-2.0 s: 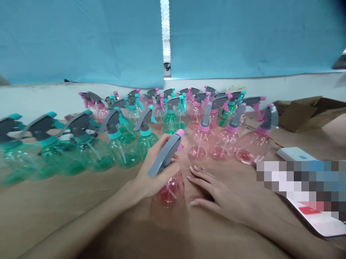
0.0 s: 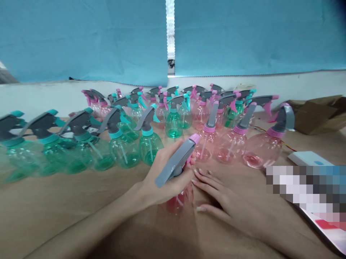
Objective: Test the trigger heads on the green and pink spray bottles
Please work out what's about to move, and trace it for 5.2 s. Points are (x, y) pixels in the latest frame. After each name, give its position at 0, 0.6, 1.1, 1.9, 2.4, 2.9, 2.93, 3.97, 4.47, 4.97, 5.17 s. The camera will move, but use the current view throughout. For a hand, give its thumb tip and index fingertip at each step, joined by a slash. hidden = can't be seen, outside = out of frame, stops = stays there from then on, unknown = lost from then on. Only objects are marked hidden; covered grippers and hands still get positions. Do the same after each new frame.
left hand: (189, 171)/(185, 166) (195, 170)/(195, 151) (192, 173)/(194, 153) (188, 175)/(192, 159) (186, 173)/(192, 154) (185, 174)/(186, 166) (186, 174)/(188, 164) (189, 171)/(193, 152) (189, 172)/(193, 154) (185, 174)/(190, 161) (185, 173)/(184, 165)

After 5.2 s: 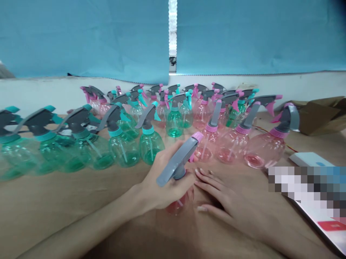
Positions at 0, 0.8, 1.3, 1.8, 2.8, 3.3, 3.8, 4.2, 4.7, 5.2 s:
left hand: (187, 173)/(187, 165) (192, 169)/(194, 153) (192, 168)/(193, 152) (191, 170)/(193, 151) (188, 175)/(188, 169) (189, 175)/(192, 162) (190, 173)/(195, 159) (192, 173)/(196, 154) (188, 177)/(185, 167) (189, 175)/(194, 153)

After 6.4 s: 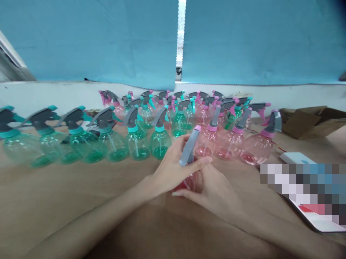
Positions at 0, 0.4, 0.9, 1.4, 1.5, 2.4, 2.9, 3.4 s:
pink spray bottle with grey trigger head: (187, 167) (186, 155) (185, 140) (183, 139) (185, 132) stops
pink spray bottle with grey trigger head: (209, 137) (209, 137) (209, 137) (209, 137) (209, 137) (209, 137) (222, 155) (214, 164)
left hand: (208, 160)/(199, 136) (171, 166)/(166, 151) (165, 179)/(168, 170) (169, 177)/(172, 169) (170, 177)/(173, 169) (199, 169)/(201, 164) (220, 154)/(210, 134) (218, 150)/(218, 138)
right hand: (177, 191)/(182, 159) (179, 165)/(188, 147) (179, 144)/(190, 137) (178, 147)/(189, 134) (182, 149)/(190, 134) (203, 141)/(213, 133) (211, 166)/(218, 155) (199, 189)/(206, 157)

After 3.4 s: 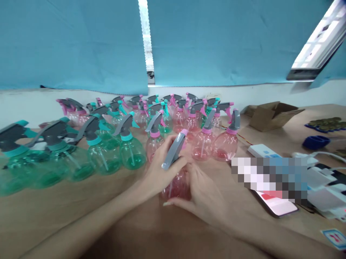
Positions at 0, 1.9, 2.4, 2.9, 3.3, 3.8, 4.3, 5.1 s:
pink spray bottle with grey trigger head: (176, 173) (151, 163) (149, 164) (149, 165) (149, 166) (148, 165) stops
left hand: (184, 157)/(183, 144) (161, 162)/(159, 161) (161, 164)/(167, 155) (163, 166)/(173, 150) (162, 165)/(169, 154) (161, 165)/(171, 151) (160, 165)/(162, 161) (164, 164)/(165, 155)
right hand: (167, 202)/(176, 164) (178, 206)/(173, 176) (179, 196)/(175, 175) (181, 189)/(180, 171) (181, 188)/(180, 171) (181, 188)/(178, 171) (181, 188)/(178, 172) (183, 185)/(179, 171)

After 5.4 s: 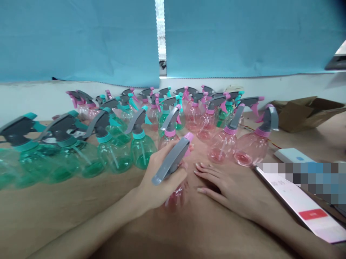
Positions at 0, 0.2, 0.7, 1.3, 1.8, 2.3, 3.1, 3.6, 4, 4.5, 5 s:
left hand: (184, 169)/(186, 161) (184, 167)/(184, 160) (184, 168)/(186, 160) (185, 167)/(186, 160) (181, 174)/(184, 161) (180, 173)/(178, 167) (187, 169)/(190, 150) (186, 169)/(189, 152) (186, 169)/(190, 149) (181, 173)/(183, 163) (179, 173)/(179, 166)

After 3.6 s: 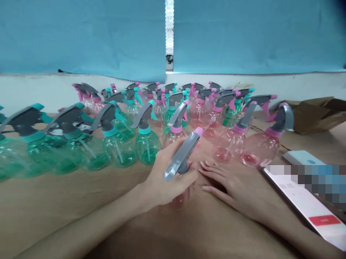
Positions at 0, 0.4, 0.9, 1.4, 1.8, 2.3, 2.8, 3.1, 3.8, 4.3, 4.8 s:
pink spray bottle with grey trigger head: (181, 175) (181, 175) (181, 175) (179, 176) (181, 175) (181, 175) (181, 175) (180, 175) (180, 178) (181, 176) (191, 174)
left hand: (193, 166)/(198, 149) (193, 166)/(198, 146) (188, 170)/(192, 160) (186, 170)/(187, 162) (188, 169)/(193, 159) (189, 167)/(197, 153) (189, 166)/(197, 151) (189, 166)/(197, 151) (187, 169)/(190, 164) (190, 165)/(194, 159) (202, 159)/(207, 139)
right hand: (207, 188)/(199, 171) (207, 188)/(200, 170) (206, 188)/(200, 170) (206, 188)/(201, 170) (207, 189)/(201, 170) (206, 187)/(200, 171) (207, 188)/(201, 171) (206, 187)/(200, 171) (206, 188)/(199, 171) (206, 188)/(200, 171) (210, 201)/(203, 173)

